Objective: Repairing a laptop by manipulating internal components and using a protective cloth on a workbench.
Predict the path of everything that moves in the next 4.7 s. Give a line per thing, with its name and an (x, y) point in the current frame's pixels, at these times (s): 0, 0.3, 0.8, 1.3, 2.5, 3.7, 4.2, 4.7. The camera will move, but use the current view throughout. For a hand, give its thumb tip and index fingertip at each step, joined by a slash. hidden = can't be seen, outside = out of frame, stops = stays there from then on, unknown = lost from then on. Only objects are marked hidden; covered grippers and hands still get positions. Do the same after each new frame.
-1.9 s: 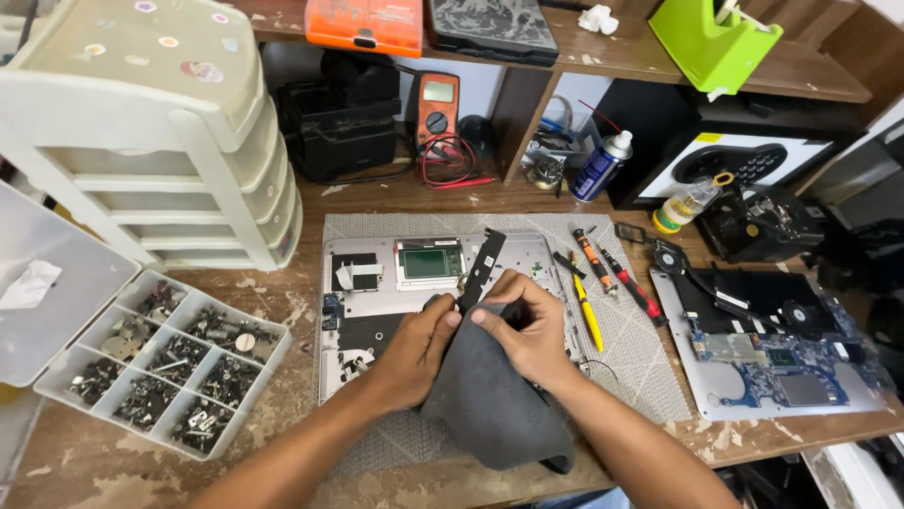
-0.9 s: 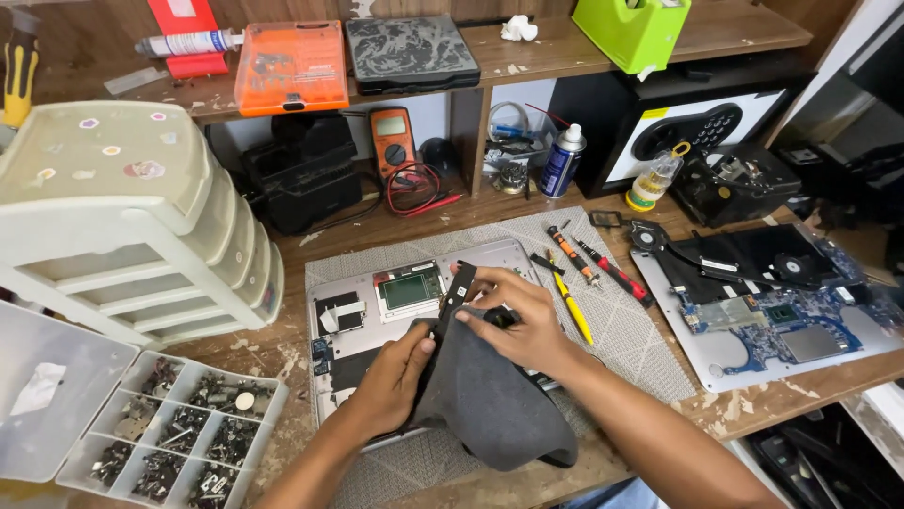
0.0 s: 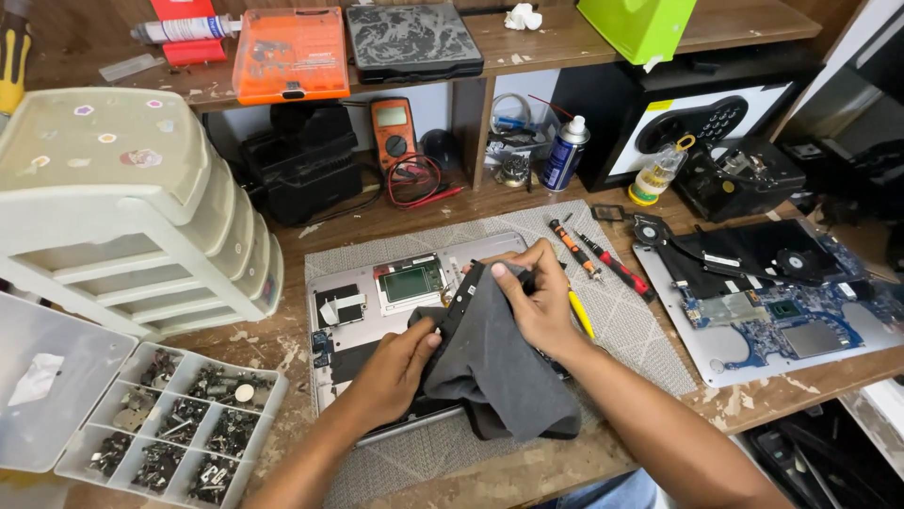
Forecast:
gray and yellow microfiber cloth: (497, 361) (490, 367) (490, 379) (488, 391) (496, 398) (496, 400) (495, 401) (484, 405)
long black plastic strip with white label: (449, 320) (422, 297) (415, 291) (421, 302) (438, 330) (435, 324) (431, 326) (424, 319)
left hand: (439, 338)/(434, 361) (410, 315)/(421, 340) (410, 315)/(415, 330) (414, 317)/(431, 315) (434, 339)/(419, 343) (426, 340)/(413, 347) (419, 339)/(419, 329) (420, 348)/(428, 332)
right hand: (497, 267)/(514, 271) (469, 280)/(487, 275) (488, 287)/(488, 276) (455, 314)/(451, 311) (456, 339)/(465, 320) (446, 348)/(462, 339) (452, 342)/(464, 332) (441, 337)/(431, 339)

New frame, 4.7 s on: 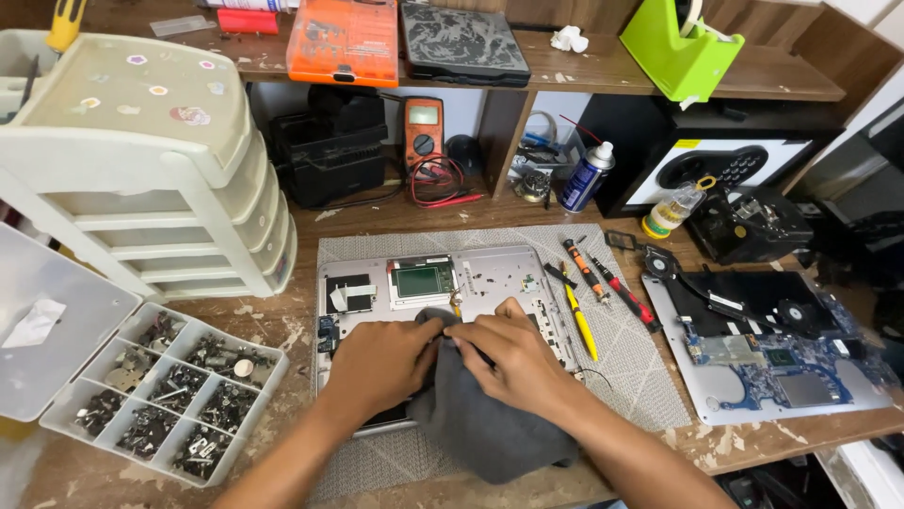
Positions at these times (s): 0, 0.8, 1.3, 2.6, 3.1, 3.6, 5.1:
long black plastic strip with white label: (440, 318) (432, 304) (441, 311) (471, 343) (470, 346) (473, 349) (478, 361)
left hand: (431, 347)/(439, 333) (428, 312)/(430, 291) (427, 328)/(447, 316) (443, 346)/(458, 351) (431, 346)/(446, 341) (452, 358)/(465, 356) (446, 356)/(462, 354)
right hand: (457, 338)/(446, 340) (454, 341)/(436, 334) (466, 351)/(445, 349) (480, 353)/(473, 361) (470, 354)/(464, 359) (470, 349)/(470, 348) (473, 363)/(475, 366)

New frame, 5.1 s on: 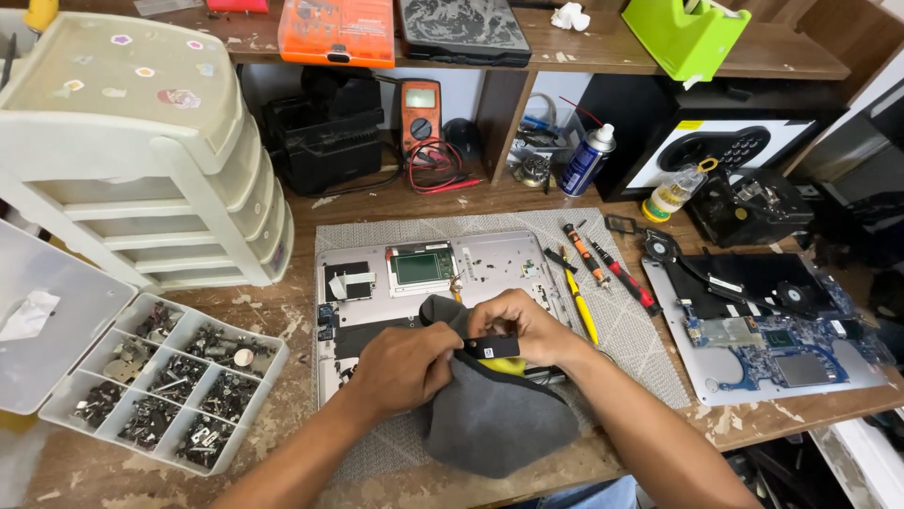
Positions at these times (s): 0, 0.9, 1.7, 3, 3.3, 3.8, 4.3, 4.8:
long black plastic strip with white label: (477, 348) (479, 348) (437, 304) (433, 328) (427, 323) (432, 318) (426, 320) (430, 313)
left hand: (445, 343)/(461, 341) (447, 344)/(460, 338) (442, 315)/(445, 286) (437, 316)/(454, 277) (434, 312)/(440, 275) (439, 306)/(433, 269) (433, 302)/(425, 261) (436, 304)/(434, 271)
right hand: (472, 350)/(474, 352) (471, 352)/(470, 352) (480, 349)/(478, 353) (459, 325)/(444, 309) (462, 338)/(444, 302) (472, 309)/(459, 294) (458, 343)/(436, 296) (495, 300)/(490, 290)

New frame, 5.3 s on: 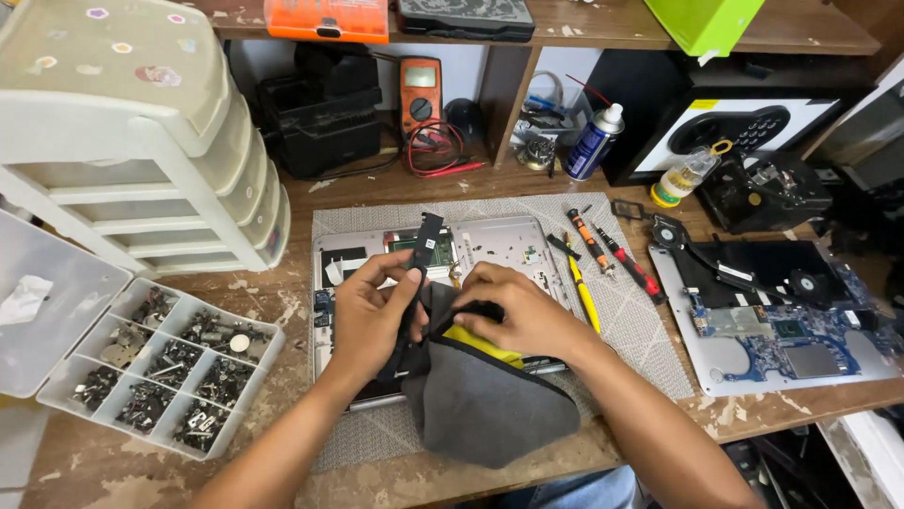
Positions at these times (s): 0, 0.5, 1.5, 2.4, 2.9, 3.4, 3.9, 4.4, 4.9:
long black plastic strip with white label: (411, 294) (442, 296) (470, 305) (474, 305) (476, 313) (477, 315) (474, 313) stops
left hand: (414, 273)/(416, 257) (447, 304)/(456, 292) (443, 324)/(463, 323) (424, 336)/(451, 318) (444, 333)/(468, 322) (441, 336)/(463, 323) (429, 333)/(460, 316) (443, 333)/(468, 315) (445, 330)/(470, 322)
right hand: (461, 320)/(453, 311) (474, 311)/(466, 310) (485, 303)/(475, 310) (480, 314)/(467, 321) (472, 294)/(477, 309) (470, 302)/(473, 315) (478, 307)/(472, 317) (476, 303)/(474, 312) (472, 285)/(472, 298)

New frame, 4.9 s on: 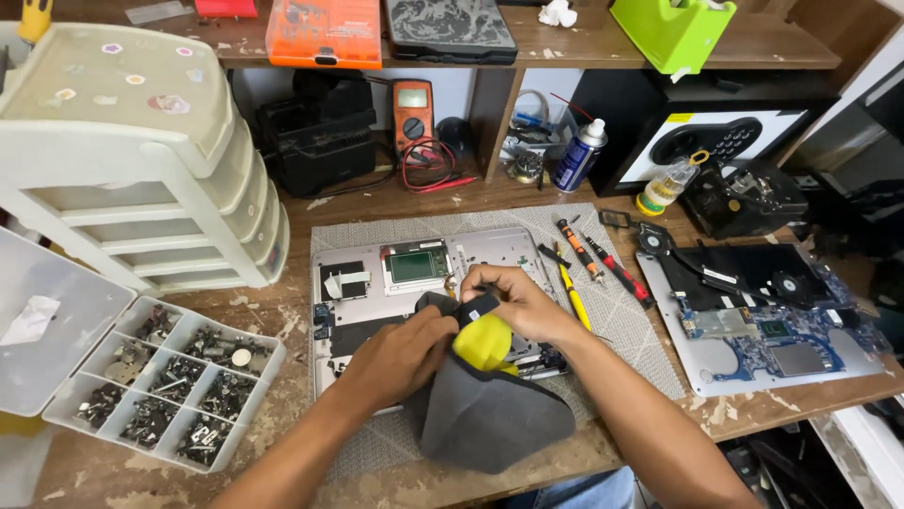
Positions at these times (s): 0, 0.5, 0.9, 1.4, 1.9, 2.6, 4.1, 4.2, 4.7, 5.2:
long black plastic strip with white label: (465, 314) (447, 305) (438, 292) (443, 312) (457, 315) (455, 326) (459, 335) (459, 335) (461, 338) (461, 347)
left hand: (439, 338)/(462, 329) (435, 327)/(448, 324) (427, 313)/(442, 308) (435, 328)/(466, 327) (435, 331)/(451, 335) (440, 336)/(453, 338) (445, 347)/(462, 357) (444, 347)/(460, 357) (445, 353)/(460, 353) (446, 357)/(466, 363)
right hand: (464, 294)/(464, 306) (485, 298)/(484, 300) (468, 312)/(460, 317) (469, 301)/(466, 282) (464, 308)/(458, 290) (457, 305)/(465, 291) (467, 285)/(495, 275) (466, 285)/(496, 276) (468, 284)/(506, 279) (472, 274)/(513, 273)

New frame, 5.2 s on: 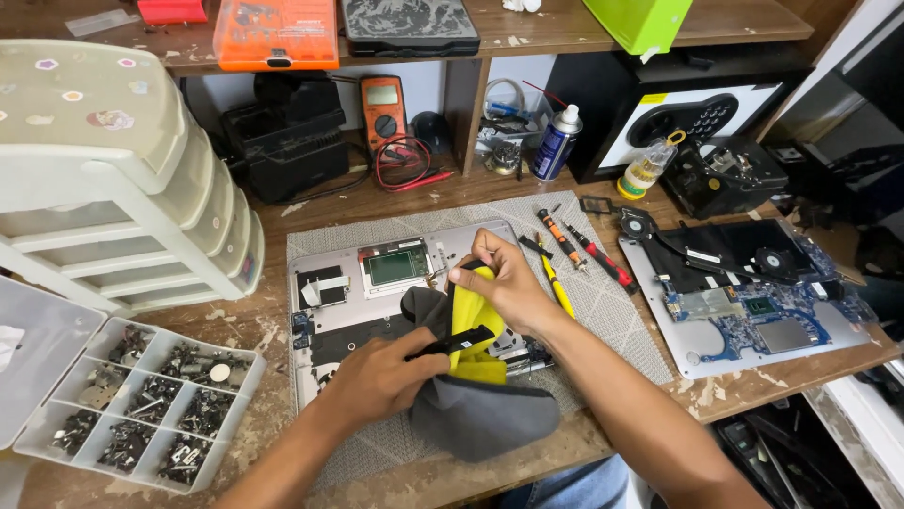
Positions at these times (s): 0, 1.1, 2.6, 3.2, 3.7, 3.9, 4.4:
gray and yellow microfiber cloth: (477, 379) (477, 355) (461, 398) stops
long black plastic strip with white label: (441, 346) (446, 364) (412, 313) (419, 336) (422, 342) (422, 339) (414, 312)
left hand: (427, 358)/(447, 363) (424, 368)/(456, 379) (424, 318)/(427, 283) (420, 323)/(442, 294) (423, 329)/(450, 299) (425, 330)/(443, 301) (415, 323)/(417, 276)
right hand: (449, 271)/(491, 267) (467, 247)/(508, 249) (436, 315)/(435, 310) (431, 329)/(441, 315) (429, 328)/(450, 318) (427, 328)/(449, 319) (440, 305)/(442, 293)

